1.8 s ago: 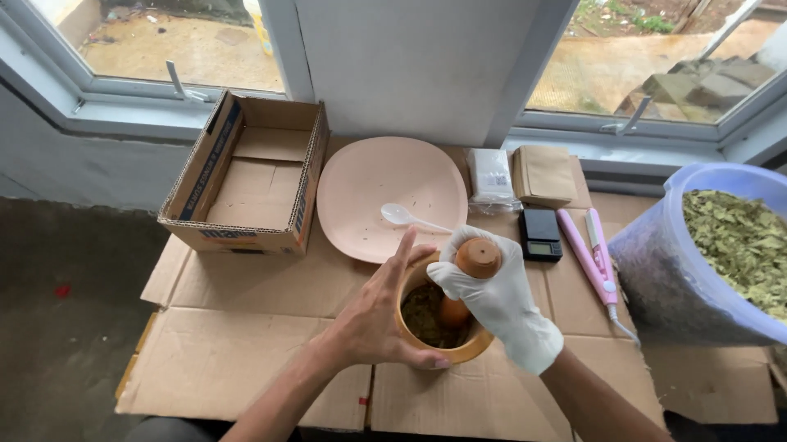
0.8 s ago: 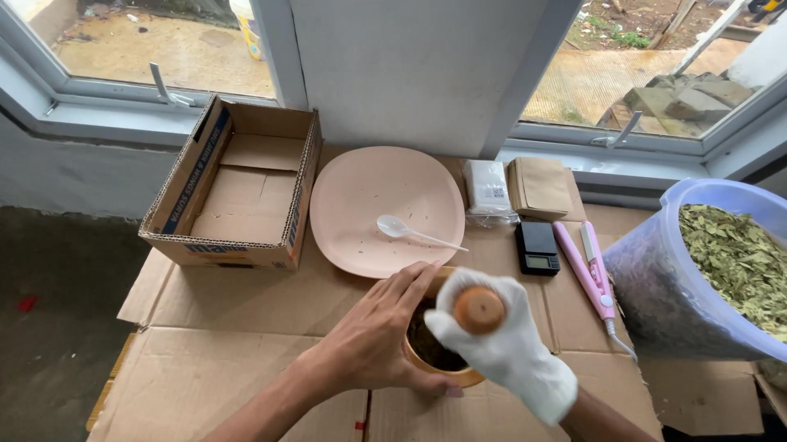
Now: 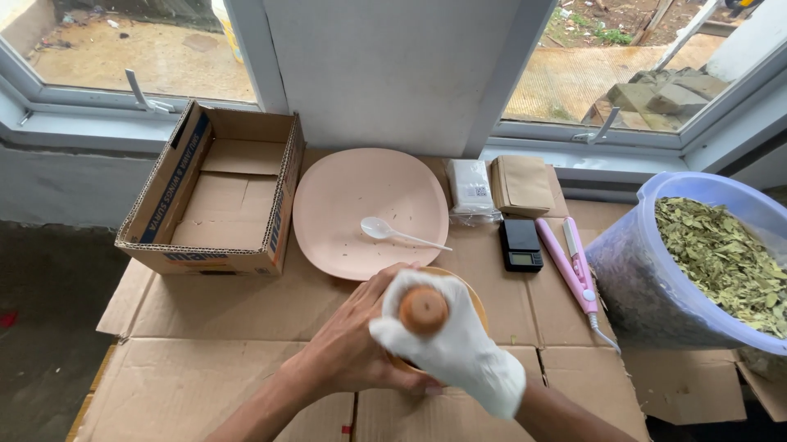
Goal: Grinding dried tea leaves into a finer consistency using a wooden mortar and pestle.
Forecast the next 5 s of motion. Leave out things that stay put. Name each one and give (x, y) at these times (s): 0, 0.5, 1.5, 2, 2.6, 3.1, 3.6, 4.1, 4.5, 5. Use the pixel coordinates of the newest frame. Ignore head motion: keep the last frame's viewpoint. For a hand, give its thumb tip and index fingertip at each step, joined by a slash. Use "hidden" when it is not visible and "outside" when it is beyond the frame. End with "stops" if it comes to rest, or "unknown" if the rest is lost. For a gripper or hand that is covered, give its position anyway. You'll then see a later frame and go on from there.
wooden pestle: (424, 316) (419, 311) (435, 309) (419, 327) (445, 308) (473, 304) (471, 291) (446, 290) (463, 314) (453, 329)
left hand: (434, 393)/(433, 282) (445, 389)/(432, 276) (436, 395)/(428, 277) (430, 387)/(429, 282) (441, 392)/(430, 267) (440, 390)/(424, 263) (439, 391)/(423, 265) (437, 390)/(426, 274) (436, 394)/(419, 262) (437, 392)/(421, 265)
right hand: (381, 289)/(396, 290) (382, 311)/(392, 311) (384, 309)/(394, 305) (383, 331)/(394, 325) (418, 296)/(432, 299) (433, 286)/(448, 296) (402, 293)/(418, 302) (411, 277)/(426, 291) (422, 325)/(442, 323) (412, 335)/(432, 331)

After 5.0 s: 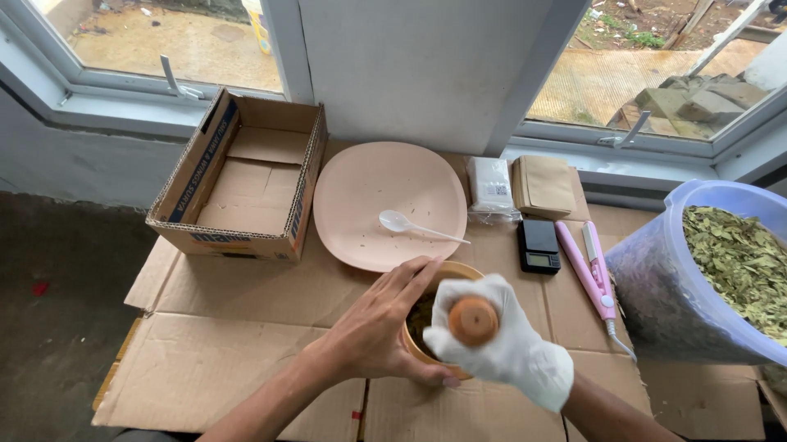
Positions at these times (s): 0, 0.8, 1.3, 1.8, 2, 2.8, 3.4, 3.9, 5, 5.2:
wooden pestle: (470, 323) (441, 297) (469, 296) (453, 287) (458, 283) (451, 299) (461, 307) (477, 307) (457, 320) (446, 296)
left hand: (450, 384)/(440, 258) (454, 385)/(452, 279) (454, 387)/(444, 259) (453, 385)/(448, 273) (452, 384)/(449, 266) (452, 383)/(453, 286) (452, 385)/(447, 272) (454, 388)/(446, 262) (454, 388)/(439, 260) (455, 388)/(458, 288)
right hand: (428, 326)/(449, 323) (427, 296)/(440, 301) (422, 292)/(436, 288) (422, 287)/(438, 288) (421, 278)/(436, 281) (418, 299)/(434, 301) (429, 322)/(451, 312) (437, 318)/(459, 316) (411, 307)/(424, 307) (412, 285)/(427, 288)

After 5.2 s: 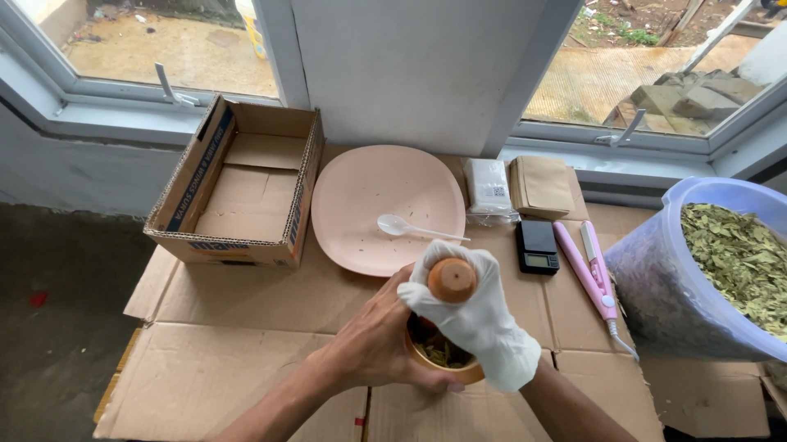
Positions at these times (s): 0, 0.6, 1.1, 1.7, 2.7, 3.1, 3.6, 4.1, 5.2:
wooden pestle: (445, 297) (486, 331) (460, 322) (458, 325) (493, 285) (474, 311) (485, 300) (481, 309) (469, 324)
left hand: (456, 390)/(457, 289) (418, 319)/(442, 263) (413, 308)/(444, 268) (449, 397)/(447, 265) (457, 402)/(436, 249) (451, 396)/(433, 249) (451, 398)/(436, 253) (450, 399)/(436, 254) (448, 399)/(438, 267)
right hand: (411, 287)/(426, 290) (442, 320)/(468, 327) (433, 314)/(448, 315) (426, 325)/(442, 323) (504, 262)/(485, 264) (481, 274)/(480, 306) (493, 247)/(494, 278) (480, 260)/(478, 298) (481, 278)/(476, 319)

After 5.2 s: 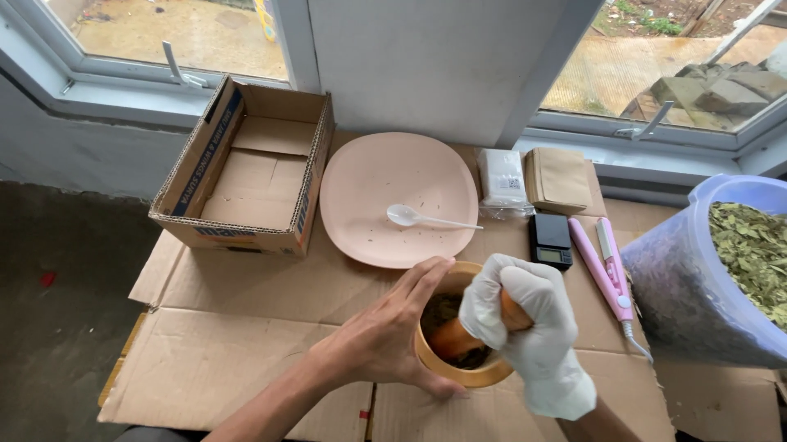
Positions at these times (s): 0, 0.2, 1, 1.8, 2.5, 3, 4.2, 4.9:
wooden pestle: (486, 323) (502, 325) (489, 316) (461, 315) (490, 316) (494, 318) (486, 318) (481, 313)
right hand: (501, 275)/(493, 317) (506, 282)/(502, 319) (494, 282)/(475, 314) (461, 277)/(452, 315) (486, 276)/(486, 314) (494, 275)/(482, 313) (504, 260)/(494, 300) (455, 287)/(464, 325)

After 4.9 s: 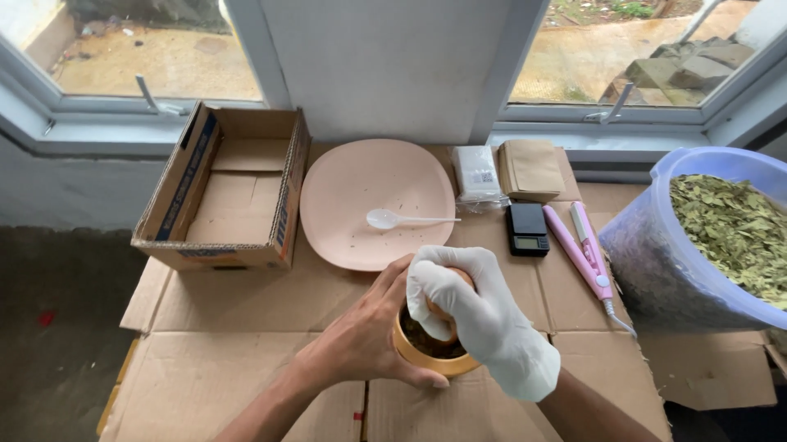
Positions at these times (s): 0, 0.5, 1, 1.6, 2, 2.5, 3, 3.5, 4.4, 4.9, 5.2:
wooden pestle: (446, 301) (430, 301) (441, 288) (446, 305) (456, 287) (452, 316) (446, 304) (456, 313) (455, 316) (428, 289) (459, 315)
left hand: (441, 388)/(435, 264) (441, 389)/(445, 301) (440, 390)/(435, 267) (443, 388)/(435, 260) (441, 385)/(429, 253) (439, 389)/(435, 264) (444, 384)/(432, 256) (442, 386)/(426, 256) (439, 387)/(426, 256) (441, 389)/(440, 277) (441, 386)/(424, 255)
right hand: (421, 278)/(431, 314) (404, 292)/(416, 314) (424, 270)/(430, 302) (428, 246)/(435, 283) (435, 262)/(442, 302) (415, 305)/(419, 330) (430, 238)/(433, 285) (447, 285)/(431, 317) (469, 294)/(455, 318) (405, 281)/(420, 318) (460, 299)/(451, 323)

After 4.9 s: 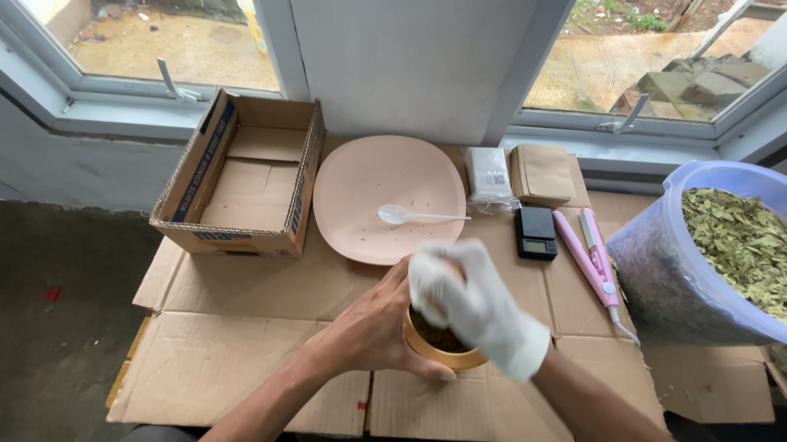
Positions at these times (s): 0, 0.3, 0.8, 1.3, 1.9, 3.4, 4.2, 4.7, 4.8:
wooden pestle: (444, 282) (473, 309) (448, 286) (475, 292) (472, 306) (464, 306) (469, 299) (471, 283) (466, 291)
left hand: (450, 382)/(452, 272) (449, 379)/(438, 250) (451, 381)/(451, 267) (453, 376)/(440, 246) stops
right hand: (422, 273)/(435, 310) (476, 293)/(465, 316) (430, 268)/(438, 304) (510, 246)/(490, 279) (477, 300)/(465, 313) (447, 296)/(437, 316) (481, 288)/(466, 304) (469, 258)/(457, 288) (455, 273)/(444, 299)

